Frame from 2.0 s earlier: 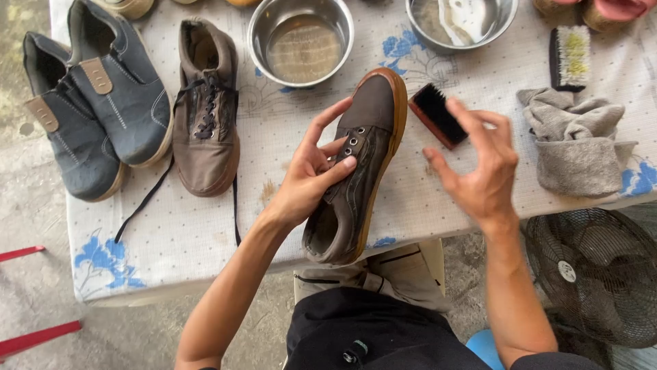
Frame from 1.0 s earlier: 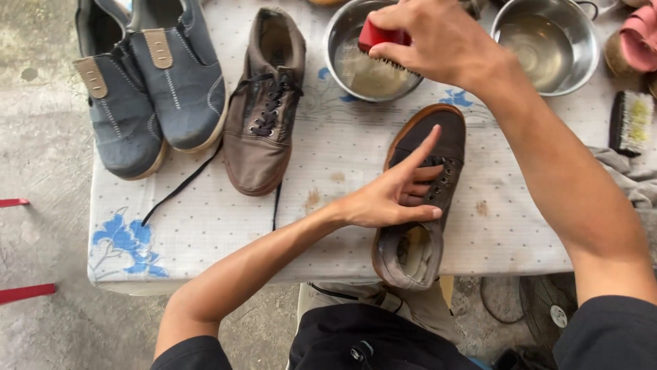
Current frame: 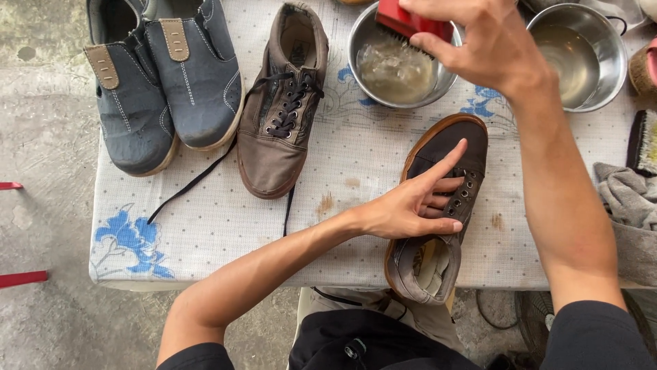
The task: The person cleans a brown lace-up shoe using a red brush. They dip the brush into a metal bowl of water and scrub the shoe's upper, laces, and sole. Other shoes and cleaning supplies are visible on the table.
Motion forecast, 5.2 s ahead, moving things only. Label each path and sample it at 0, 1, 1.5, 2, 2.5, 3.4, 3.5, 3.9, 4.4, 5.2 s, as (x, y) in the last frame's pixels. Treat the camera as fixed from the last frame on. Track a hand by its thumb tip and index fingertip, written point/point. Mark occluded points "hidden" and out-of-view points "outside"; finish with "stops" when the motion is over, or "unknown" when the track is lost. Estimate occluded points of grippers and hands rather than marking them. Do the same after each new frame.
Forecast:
red brush with black bristles: (413, 23) (413, 27) (424, 28) (429, 16) (449, 5) (400, 20) (410, 5) (404, 10) (387, 6) (382, 13)
right hand: (412, 39)/(407, 4) (419, 52)/(425, 3) (416, 44)/(431, 13) (415, 37)/(428, 24) (441, 2)/outside (413, 36)/(402, 3) (410, 32)/outside (418, 28)/outside (418, 15)/outside (403, 24)/(383, 0)

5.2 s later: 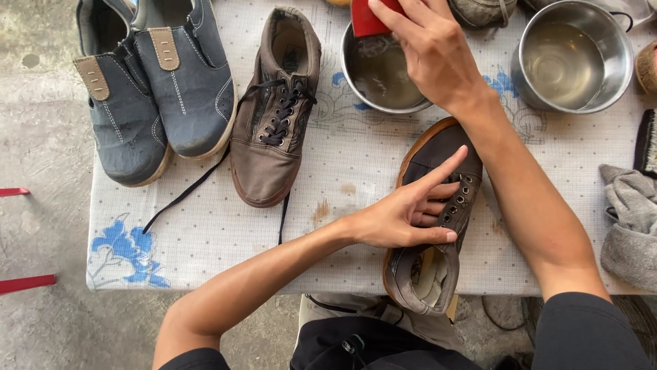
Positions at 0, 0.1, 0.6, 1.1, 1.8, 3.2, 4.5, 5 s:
red brush with black bristles: (374, 16) (372, 21) (374, 13) (378, 12) (379, 15) (382, 4) stops
left hand: (453, 238)/(461, 150) (453, 238)/(462, 151) (454, 238)/(462, 150) (453, 238)/(461, 150) (450, 258)/(469, 154) stops
right hand: (396, 27)/(374, 3) (393, 25)/(373, 3) (399, 22)/outside (407, 19)/outside (407, 19)/outside (415, 4)/outside (407, 15)/outside (403, 9)/outside

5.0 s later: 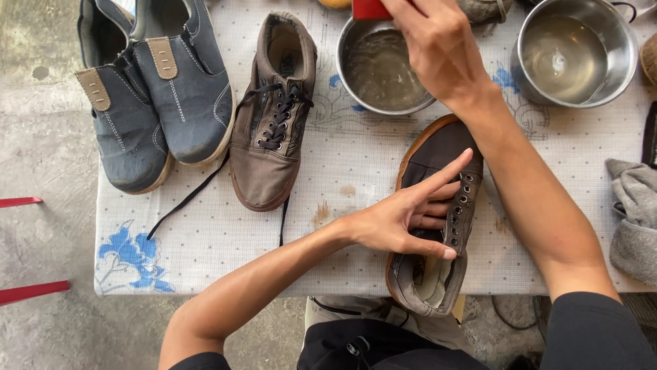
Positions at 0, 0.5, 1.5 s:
red brush with black bristles: (372, 9) (409, 16) (418, 22)
right hand: (396, 9)/outside (401, 6)/outside outside/(450, 13)

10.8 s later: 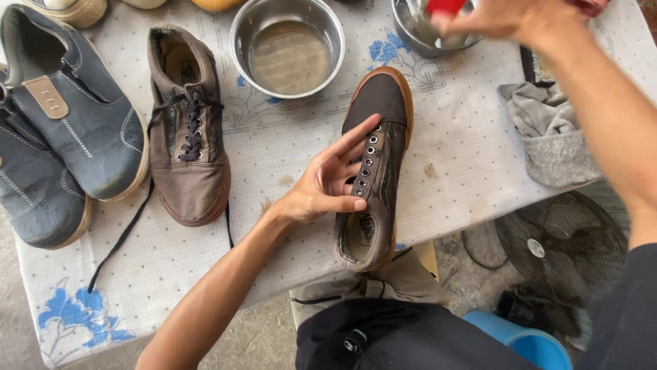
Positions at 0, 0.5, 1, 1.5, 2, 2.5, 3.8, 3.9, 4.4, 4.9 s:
red brush with black bristles: hidden (435, 99) (402, 152) (406, 108) (415, 101) (421, 130) (421, 162) (437, 139) (435, 141) (426, 131)
left hand: (370, 208)/(379, 122) (365, 204)/(373, 116) (340, 168)/(375, 134) (335, 158)/(385, 137) (330, 154)/(385, 135) (327, 152)/(385, 135) (327, 158)/(386, 136) stops

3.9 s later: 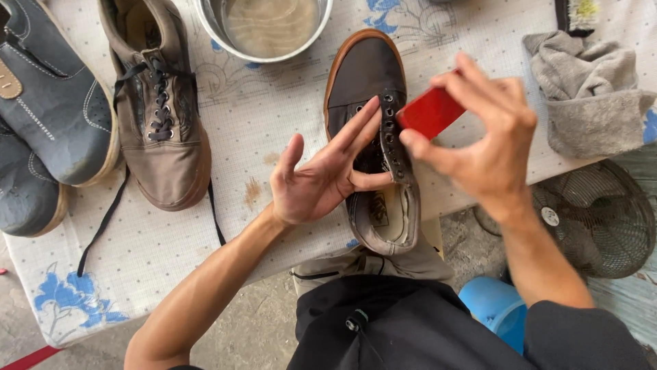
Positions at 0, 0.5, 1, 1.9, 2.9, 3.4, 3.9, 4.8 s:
dark brown sneaker without laces: (373, 143) (373, 145) (372, 147) (373, 141) (371, 145) (367, 144) (371, 147) (388, 146)
red brush with black bristles: (431, 111) (430, 113) (420, 100) (412, 119) (416, 131) (405, 143) (420, 162) (424, 154)
left hand: (296, 141)/(374, 107) (297, 146)/(373, 107) (292, 144)/(374, 106) (289, 144)/(375, 105) (298, 148)/(375, 104) (298, 150)/(380, 108) (297, 150)/(380, 107) (325, 173)/(380, 118)
right hand: (396, 149)/(417, 112) (394, 153)/(415, 96) (405, 159)/(407, 97) (406, 180)/(398, 120) (403, 184)/(402, 122) (390, 191)/(387, 129) (413, 199)/(405, 143) (410, 214)/(416, 139)

